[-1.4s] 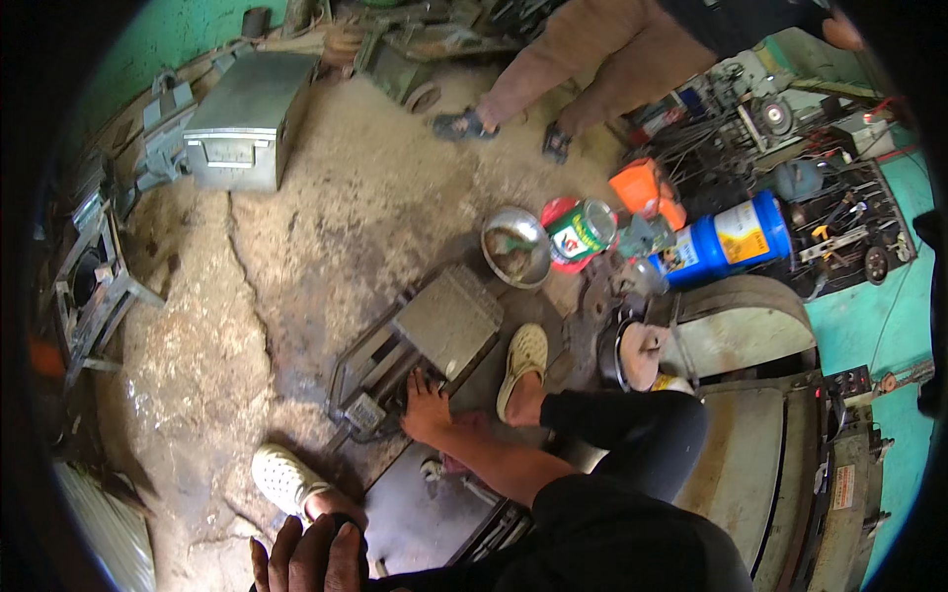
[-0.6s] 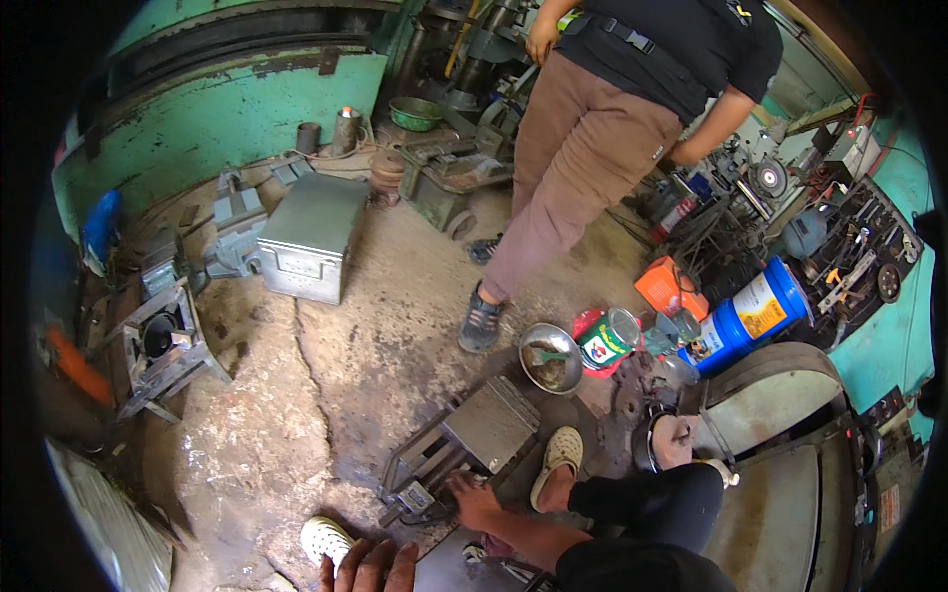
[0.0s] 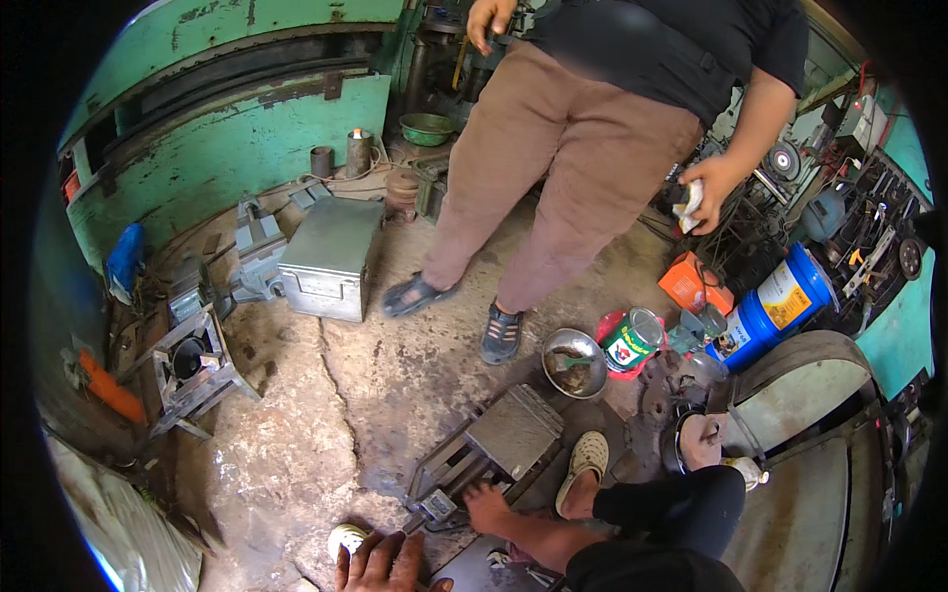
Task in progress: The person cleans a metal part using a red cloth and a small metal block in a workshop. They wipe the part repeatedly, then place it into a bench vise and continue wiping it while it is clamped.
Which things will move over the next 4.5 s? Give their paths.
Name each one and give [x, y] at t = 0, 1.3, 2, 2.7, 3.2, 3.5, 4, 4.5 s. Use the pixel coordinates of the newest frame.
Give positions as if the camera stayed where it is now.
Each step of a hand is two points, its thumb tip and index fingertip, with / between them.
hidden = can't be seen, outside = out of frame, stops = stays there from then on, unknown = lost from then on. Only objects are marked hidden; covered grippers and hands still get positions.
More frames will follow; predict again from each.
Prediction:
red cloth: [518, 555] [518, 555] [518, 555] [522, 533] [525, 511] [502, 499] [501, 509] [468, 564]
left hand: [439, 584]/[412, 534] [445, 516]/[420, 482] [477, 539]/[461, 505] [489, 549]/[476, 511] [497, 572]/[480, 527] [482, 585]/[459, 534] outside/[447, 554] outside/[447, 549]
right hand: [481, 512]/[470, 489] [522, 477]/[521, 471] [500, 548]/[497, 539] [517, 545]/[518, 512] [526, 512]/[529, 494] [510, 501]/[508, 479] [510, 517]/[510, 479] [483, 573]/[470, 558]

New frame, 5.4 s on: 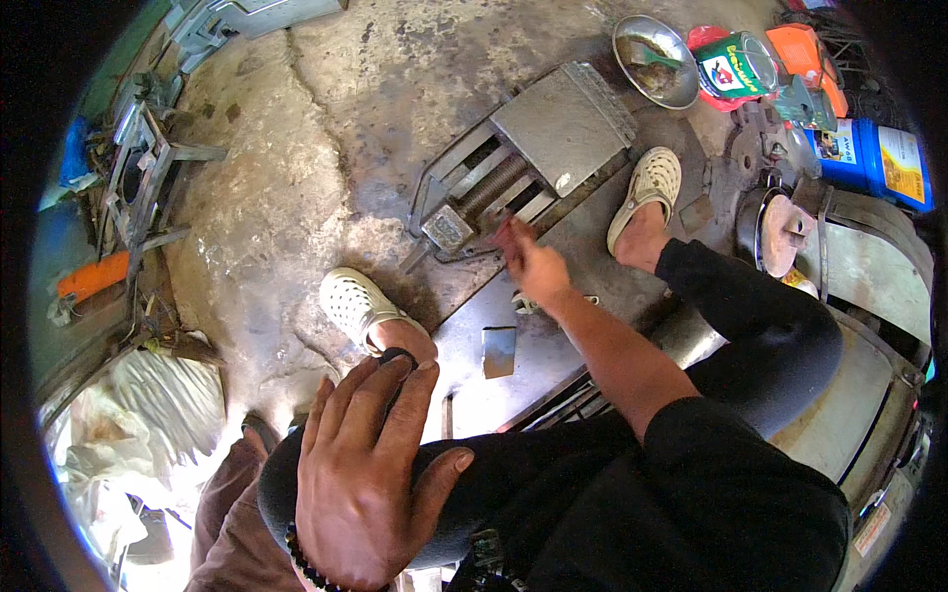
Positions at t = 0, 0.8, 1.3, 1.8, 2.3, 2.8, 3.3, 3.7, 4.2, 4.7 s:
red cloth: [510, 241] [491, 280] [553, 186] [519, 192] [516, 197] [497, 245] [520, 194] [502, 257] [519, 191] [514, 278]
left hand: [458, 458]/[426, 364] [461, 454]/[433, 357] [473, 458]/[433, 366] [464, 462]/[426, 368] [454, 471]/[409, 374] [470, 453]/[430, 363] [463, 455]/[430, 362] [475, 461]/[441, 374] [461, 460]/[422, 375] [466, 459]/[427, 379]
right hand: [518, 256]/[519, 219] [510, 294]/[494, 260] [567, 216]/[562, 178] [531, 208]/[531, 175] [525, 215]/[531, 177] [517, 262]/[504, 247] [523, 222]/[528, 184] [523, 267]/[509, 256] [524, 219]/[529, 180] [530, 276]/[511, 257]

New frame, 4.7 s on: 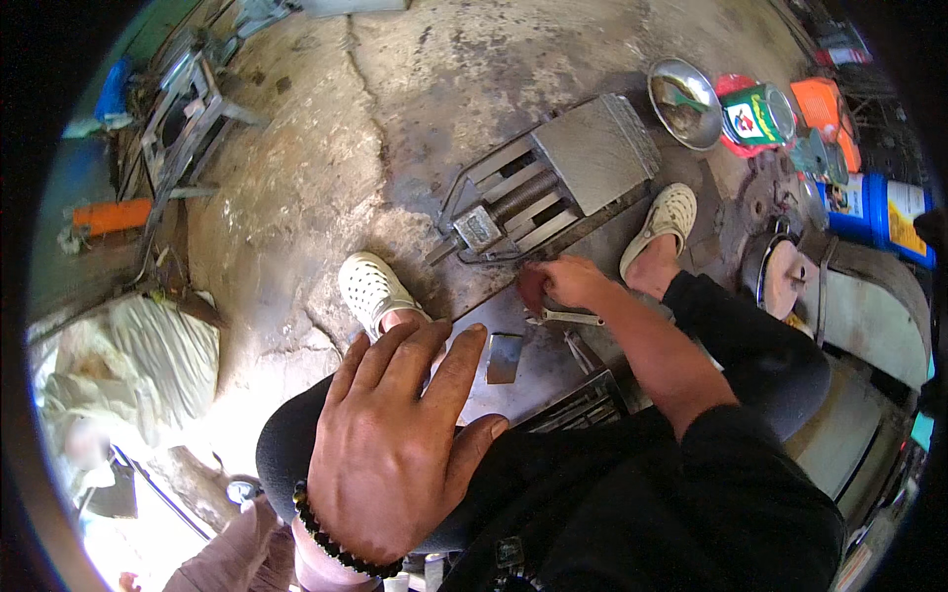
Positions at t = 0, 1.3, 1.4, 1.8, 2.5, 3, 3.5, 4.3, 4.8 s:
red cloth: [530, 287] [523, 247] [530, 250] [521, 225] [531, 243] [519, 249] [532, 224] [542, 215] [533, 217]
left hand: [492, 422]/[470, 335] [476, 423]/[462, 329] [467, 425]/[454, 334] [476, 424]/[453, 335] [477, 423]/[462, 332] [477, 415]/[464, 326] [464, 414]/[450, 322] [535, 416]/[482, 320] [483, 424]/[454, 327]
right hand: [546, 287]/[529, 267] [548, 255]/[538, 251] [553, 269]/[533, 261] [532, 252]/[510, 233] [552, 260]/[534, 236] [543, 263]/[515, 241] [541, 243]/[548, 208] [548, 236]/[551, 204] [527, 243]/[538, 207]

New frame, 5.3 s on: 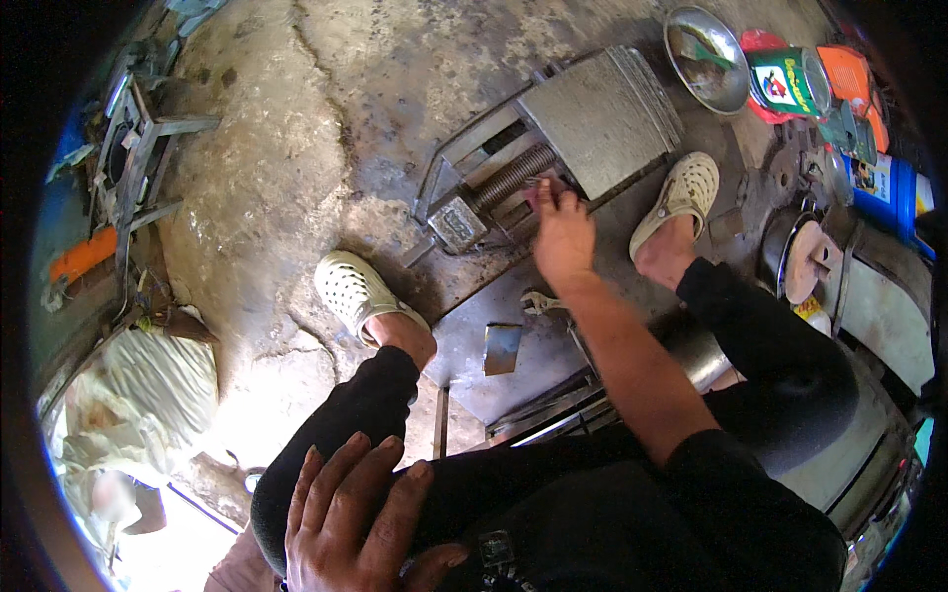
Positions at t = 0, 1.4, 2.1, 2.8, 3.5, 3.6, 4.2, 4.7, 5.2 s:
red cloth: [541, 191] [544, 182] [569, 220] [566, 209] [570, 207] [536, 228] [537, 204] [552, 228] [619, 232]
left hand: [460, 540]/[416, 452] [465, 560]/[442, 483] [468, 564]/[408, 480] [463, 561]/[401, 479] [464, 552]/[399, 470] [472, 556]/[413, 474] [474, 559]/[415, 478] [486, 558]/[411, 470] [462, 495]/[433, 426]
right hand: [546, 224]/[546, 180] [541, 213]/[559, 165] [573, 250]/[578, 201] [566, 240]/[573, 191] [565, 242]/[566, 187] [554, 257]/[539, 205] [554, 227]/[553, 178] [570, 255]/[574, 223] [580, 270]/[587, 237]

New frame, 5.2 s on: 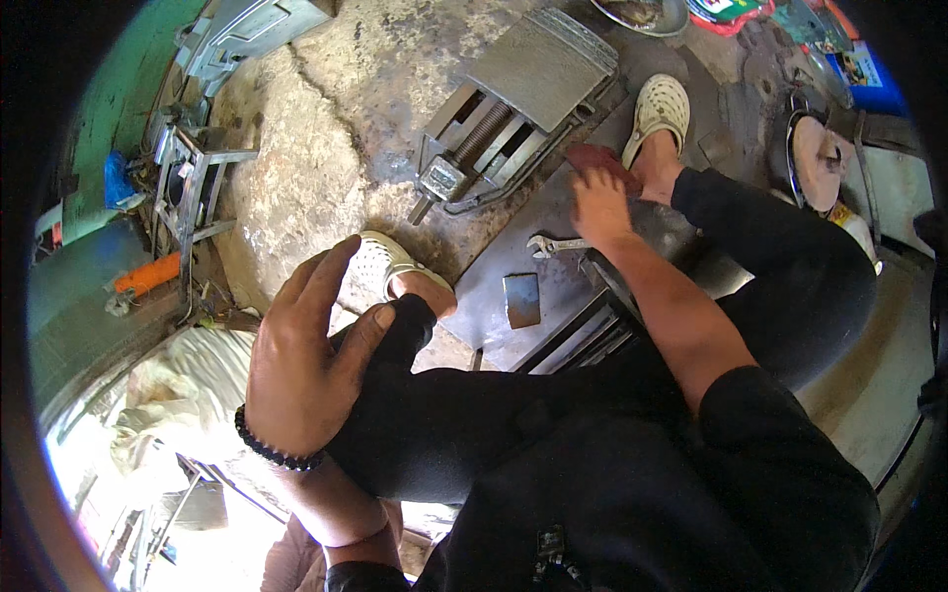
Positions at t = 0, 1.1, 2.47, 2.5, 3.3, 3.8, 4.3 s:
small flat metal block: [521, 299] [510, 247] [707, 11] [695, 13] [651, 9] outside [427, 138]
left hand: [383, 310]/[354, 238] [409, 331]/[380, 251] [364, 227]/[346, 184] [362, 221]/[347, 178] [402, 148]/[391, 111] [365, 120]/[361, 100] [444, 170]/[428, 105]
right hand: [577, 209]/[575, 178] [530, 259]/[520, 245] [714, 24]/[704, 15] [710, 26]/[701, 18] [663, 29]/[668, 28] outside [452, 129]/[447, 129]

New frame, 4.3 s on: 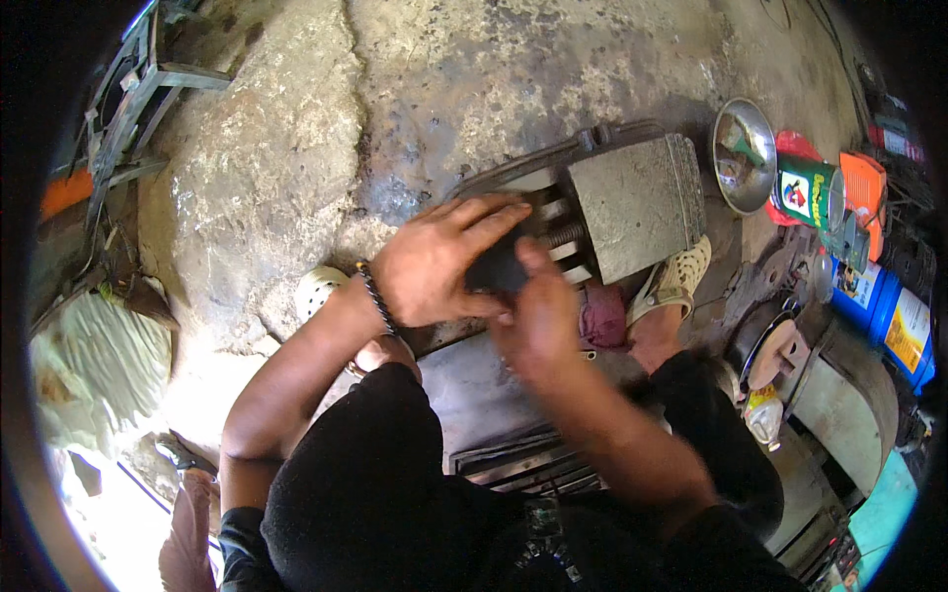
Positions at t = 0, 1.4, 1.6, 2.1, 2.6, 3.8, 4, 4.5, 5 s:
small flat metal block: [501, 262] [492, 169] [488, 166] [498, 176] [485, 196] [492, 205] [496, 195] [490, 198] [518, 190]
left hand: [498, 312]/[521, 206] [503, 203]/[487, 154] [505, 187]/[485, 164] [491, 173]/[476, 146] [474, 197]/[500, 136] [484, 244]/[484, 142] [489, 233]/[494, 135] [481, 240]/[501, 161] [515, 227]/[531, 147]
right hand: [523, 244]/[508, 227] [615, 184]/[643, 163] [613, 181]/[640, 161] stops

